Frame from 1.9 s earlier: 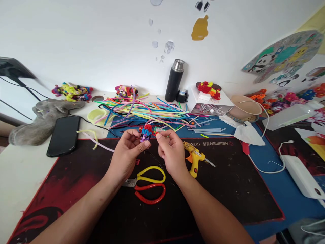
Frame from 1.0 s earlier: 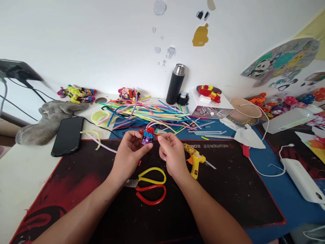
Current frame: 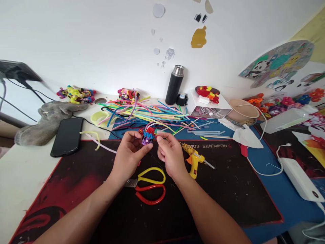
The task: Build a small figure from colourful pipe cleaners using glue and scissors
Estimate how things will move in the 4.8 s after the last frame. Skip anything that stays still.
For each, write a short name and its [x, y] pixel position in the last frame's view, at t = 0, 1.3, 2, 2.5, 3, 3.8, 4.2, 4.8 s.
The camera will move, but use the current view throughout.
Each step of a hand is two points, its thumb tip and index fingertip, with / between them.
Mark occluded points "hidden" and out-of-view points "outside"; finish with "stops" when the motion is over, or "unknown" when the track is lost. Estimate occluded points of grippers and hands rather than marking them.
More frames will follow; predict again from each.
small red, blue and purple pipe cleaner figure: [148, 136] [148, 136] [150, 139] [156, 136] [154, 137] [151, 135] stops
left hand: [153, 144]/[140, 139] [153, 144]/[140, 139] [150, 146]/[141, 140] [152, 144]/[146, 140] [152, 143]/[145, 141] [148, 142]/[144, 138] stops
right hand: [157, 135]/[158, 138] [159, 135]/[158, 138] [151, 143]/[152, 146] [157, 139]/[159, 145] [155, 141]/[157, 147] [155, 141]/[154, 142] [156, 141]/[153, 141] [158, 140]/[160, 133]

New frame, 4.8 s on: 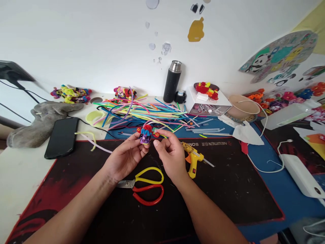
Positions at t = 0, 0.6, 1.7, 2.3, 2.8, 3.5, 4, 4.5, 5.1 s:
small red, blue and purple pipe cleaner figure: [146, 134] [149, 137] [149, 138] [147, 135] [149, 136] [115, 117] [138, 128] [147, 134] [152, 139]
left hand: [142, 140]/[141, 135] [145, 142]/[144, 136] [145, 143]/[145, 137] [144, 140]/[142, 135] [146, 141]/[143, 135] [116, 126]/[109, 123] [136, 134]/[130, 129] [146, 141]/[143, 134] [149, 146]/[148, 137]
right hand: [155, 140]/[156, 132] [154, 140]/[156, 135] [156, 140]/[156, 136] [158, 136]/[157, 134] [158, 135]/[157, 136] [182, 126]/[185, 142] [156, 138]/[156, 140] [156, 136]/[154, 142] [158, 135]/[158, 139]

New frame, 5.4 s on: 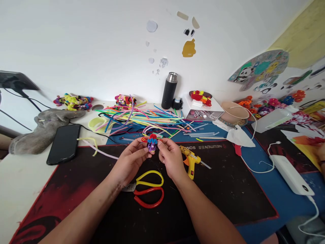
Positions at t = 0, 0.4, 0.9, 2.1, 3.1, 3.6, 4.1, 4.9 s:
small red, blue and purple pipe cleaner figure: [152, 142] [152, 143] [150, 140] [150, 141] [150, 141] [151, 142] [150, 141] [133, 130]
left hand: [150, 148]/[149, 140] [151, 148]/[148, 140] [148, 147]/[145, 140] [148, 147]/[146, 139] [150, 147]/[148, 139] [149, 147]/[148, 138] [149, 147]/[147, 139] [133, 135]/[127, 131]

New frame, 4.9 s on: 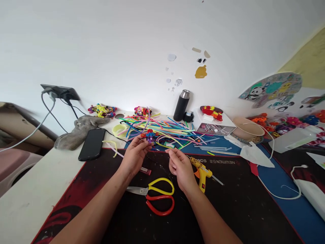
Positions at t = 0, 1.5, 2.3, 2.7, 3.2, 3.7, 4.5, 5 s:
small red, blue and purple pipe cleaner figure: [150, 136] [162, 146] [163, 149] [164, 149] [166, 151] stops
left hand: [150, 141]/[145, 137] [158, 151]/[158, 145] [160, 154]/[161, 146] [161, 154]/[162, 148] [163, 155]/[164, 148] stops
right hand: [169, 149]/[166, 152] [177, 147]/[173, 146] [176, 147]/[172, 150] [173, 149]/[171, 150] [172, 150]/[170, 152] [171, 150]/[171, 154] [171, 150]/[170, 152] [175, 148]/[173, 150]

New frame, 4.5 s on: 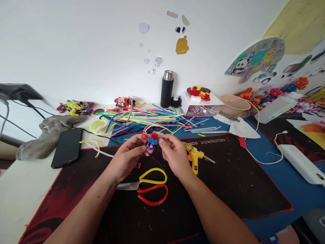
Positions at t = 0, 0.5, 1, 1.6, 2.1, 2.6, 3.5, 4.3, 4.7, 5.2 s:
small red, blue and purple pipe cleaner figure: [152, 142] [152, 141] [153, 141] [154, 141] [155, 143] [143, 134] [128, 125] [137, 128] stops
left hand: [149, 147]/[149, 140] [150, 145]/[149, 139] [152, 146]/[151, 140] [151, 147]/[153, 138] [152, 148]/[149, 142] [140, 140]/[137, 136] [126, 132]/[121, 129] [134, 134]/[130, 131] stops
right hand: [156, 138]/[157, 141] [161, 136]/[161, 138] [159, 138]/[160, 140] [159, 138]/[161, 141] [160, 139]/[163, 142] [171, 130]/[175, 136] [153, 138]/[158, 149] [149, 130]/[146, 132] [144, 134]/[147, 140] [144, 140]/[155, 141]

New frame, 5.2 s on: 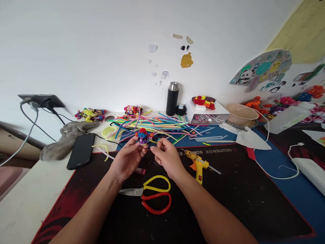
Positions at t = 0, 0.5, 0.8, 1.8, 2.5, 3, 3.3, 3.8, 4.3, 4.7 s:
small red, blue and purple pipe cleaner figure: [143, 136] [147, 138] [148, 138] [147, 138] [147, 139] [147, 139] [146, 139] [148, 139] [150, 141] [150, 141]
left hand: [142, 143]/[140, 137] [145, 143]/[141, 138] [147, 145]/[144, 140] [140, 138]/[140, 141] [149, 147]/[146, 134] [149, 147]/[147, 143] [148, 146]/[146, 143] [149, 147]/[145, 145] [152, 149]/[147, 147] [153, 149]/[149, 147]
right hand: [150, 146]/[160, 149] [146, 146]/[148, 141] [147, 146]/[148, 142] [147, 146]/[150, 143] [147, 146]/[149, 144] [147, 146]/[148, 143] [148, 144]/[149, 144] [157, 136]/[159, 141] [157, 137]/[159, 142] [156, 137]/[160, 143]

